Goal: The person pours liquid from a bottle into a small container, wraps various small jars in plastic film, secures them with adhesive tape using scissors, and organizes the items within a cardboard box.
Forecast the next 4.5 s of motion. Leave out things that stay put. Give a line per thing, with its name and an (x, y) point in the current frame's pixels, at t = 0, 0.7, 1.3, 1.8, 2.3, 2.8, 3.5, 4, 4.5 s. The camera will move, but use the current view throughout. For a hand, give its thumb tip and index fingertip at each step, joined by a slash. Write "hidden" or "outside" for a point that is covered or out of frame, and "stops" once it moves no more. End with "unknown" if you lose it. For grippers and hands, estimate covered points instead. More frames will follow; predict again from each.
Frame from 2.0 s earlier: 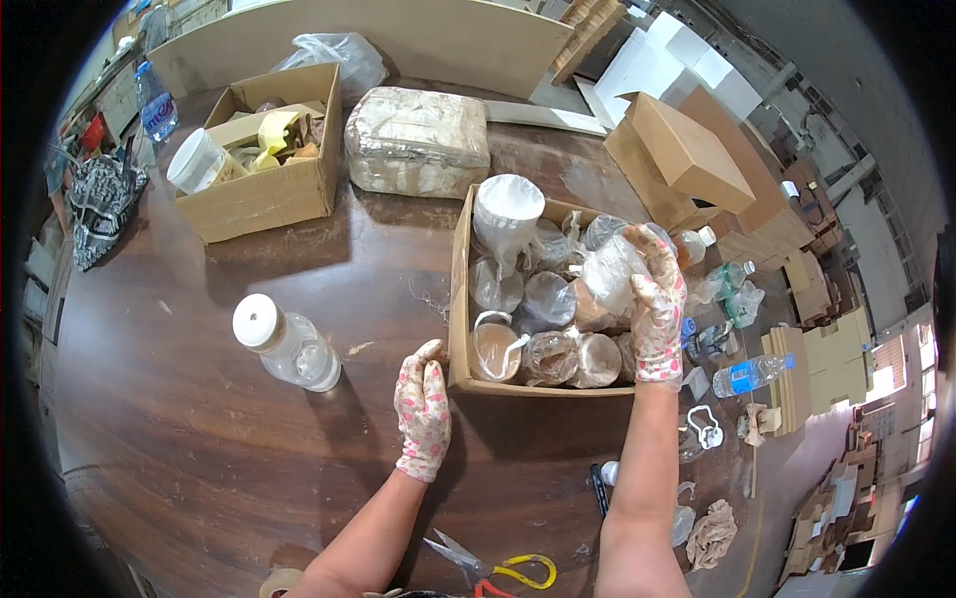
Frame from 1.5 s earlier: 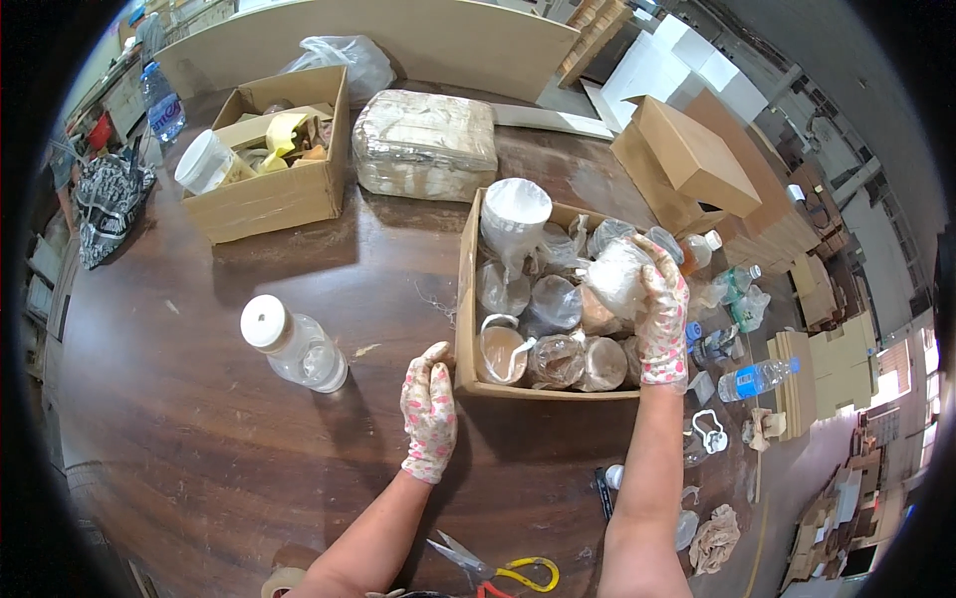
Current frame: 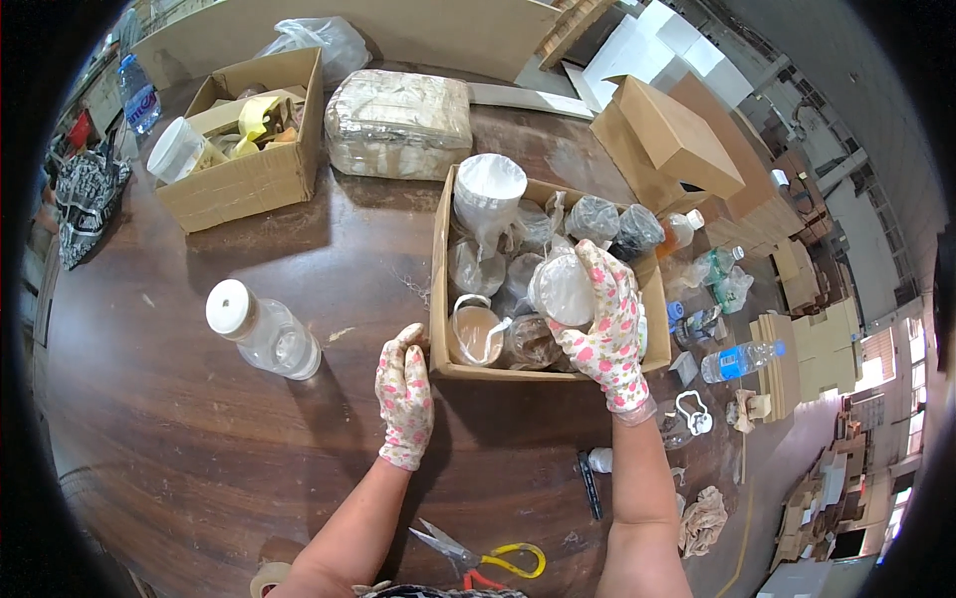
small film-wrapped jar of off-white paste: (565, 289) (599, 283) (614, 286) (598, 307) (580, 304) (625, 281) (676, 283) (636, 281) (611, 333)
right hand: (553, 319)/(581, 248) (623, 293)/(617, 245) (649, 295)/(629, 254) (633, 337)/(624, 249) (596, 337)/(603, 258) (631, 300)/(656, 246) (672, 294)/(699, 259) (638, 296)/(666, 252) (606, 356)/(633, 298)

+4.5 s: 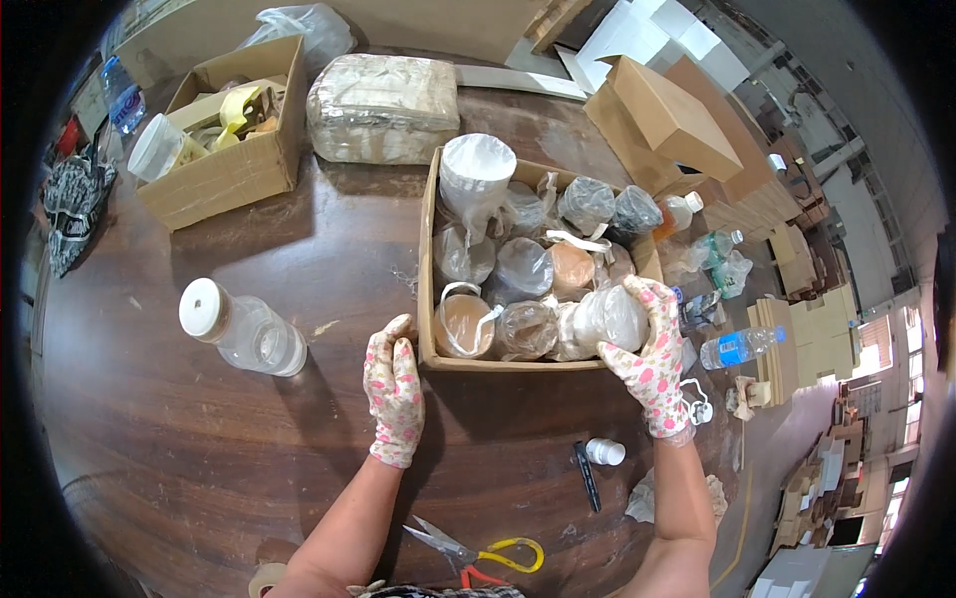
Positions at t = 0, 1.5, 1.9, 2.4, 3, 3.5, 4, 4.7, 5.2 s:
film-wrapped bright white jar: (476, 175) (470, 176) (516, 171) (540, 196) (558, 209) (580, 359) (525, 572) outside outside
left hand: (400, 344)/(406, 322) (409, 344)/(412, 323) (414, 343)/(415, 322) (413, 342)/(417, 321) (417, 341)/(418, 320) (405, 331)/(402, 311) (425, 530)/(447, 445) (376, 586)/outside (414, 589)/(486, 580)
right hand: (604, 344)/(631, 283) (462, 192)/(486, 121) (533, 164)/(526, 127) (588, 209)/(542, 137) (613, 209)/(553, 151) (594, 415)/(608, 227) (517, 594)/(565, 566) outside outside

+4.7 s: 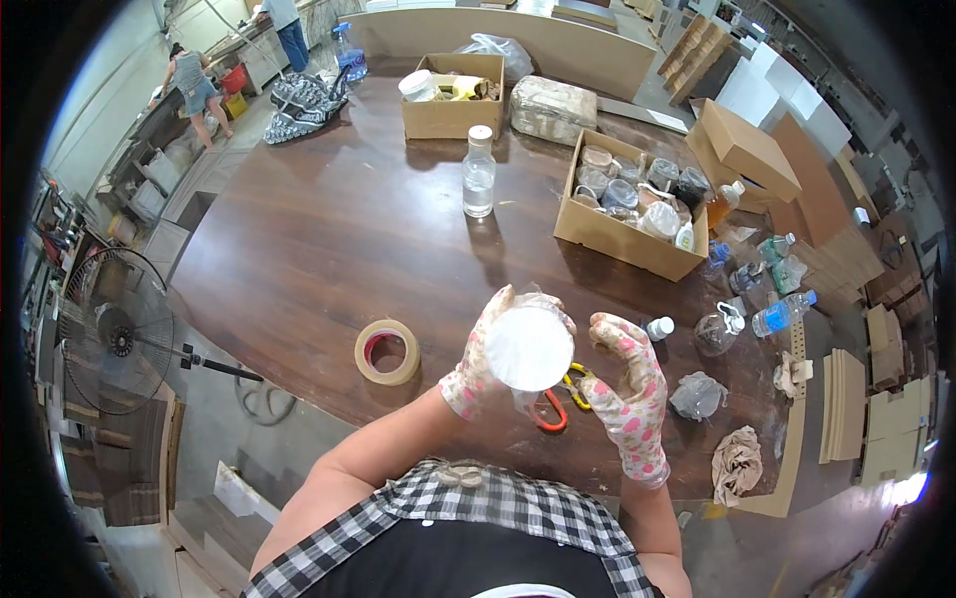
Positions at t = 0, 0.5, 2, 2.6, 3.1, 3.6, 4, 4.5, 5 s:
small film-wrapped jar of off-white paste: (659, 221) (659, 221) (659, 221) (659, 221) (659, 221) (653, 226) (624, 180) (592, 166) (591, 164)
film-wrapped bright white jar: (530, 347) (554, 360) (602, 269) (620, 148) (599, 148) (601, 141) stops
left hand: (497, 285)/(552, 299) (518, 296)/(563, 311) (513, 241)/(527, 239) (519, 245)/(531, 243) (520, 248)/(531, 245) (522, 249)/(531, 243) (526, 253)/(534, 247) (527, 251)/(535, 244) (518, 247)/(528, 244)
right hand: (581, 383)/(600, 330) (584, 395)/(600, 347) (596, 294)/(616, 250) (615, 152)/(627, 127) (593, 152)/(602, 125) (653, 241)/(663, 207) (622, 190)/(636, 162) (585, 181)/(594, 157) (576, 188)/(589, 158)

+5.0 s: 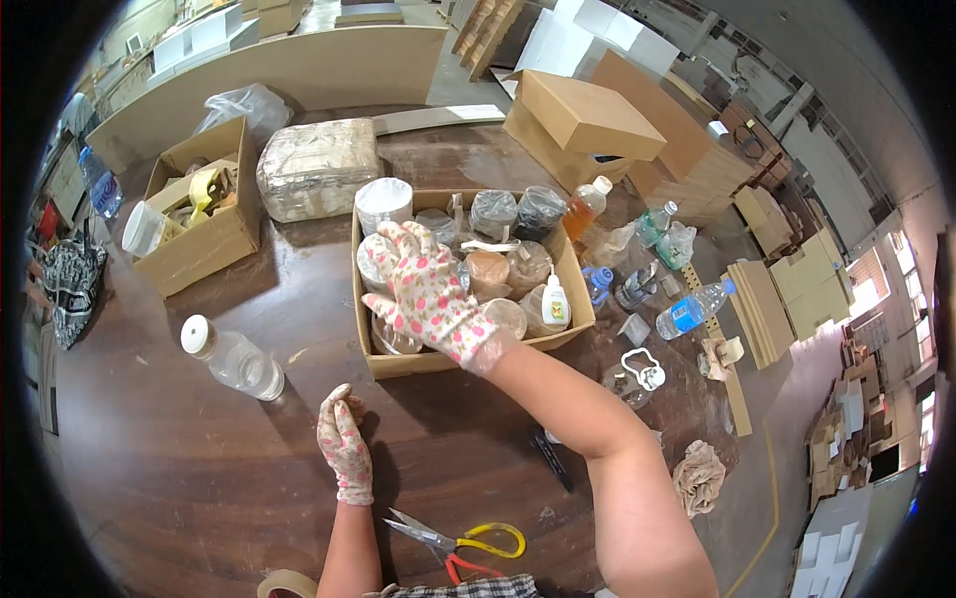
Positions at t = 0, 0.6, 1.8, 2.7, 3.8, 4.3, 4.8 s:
left hand: (337, 403)/(347, 388) (338, 402)/(344, 388) (372, 407)/(359, 372) (378, 412)/(367, 375) (393, 405)/(379, 370) (373, 395)/(367, 370) (281, 454)/(285, 421)
right hand: (371, 300)/(373, 243) (433, 504)/(425, 480) (430, 491)/(421, 470) (430, 490)/(420, 470) (438, 483)/(429, 466) (436, 477)/(429, 461) (446, 465)/(444, 441)

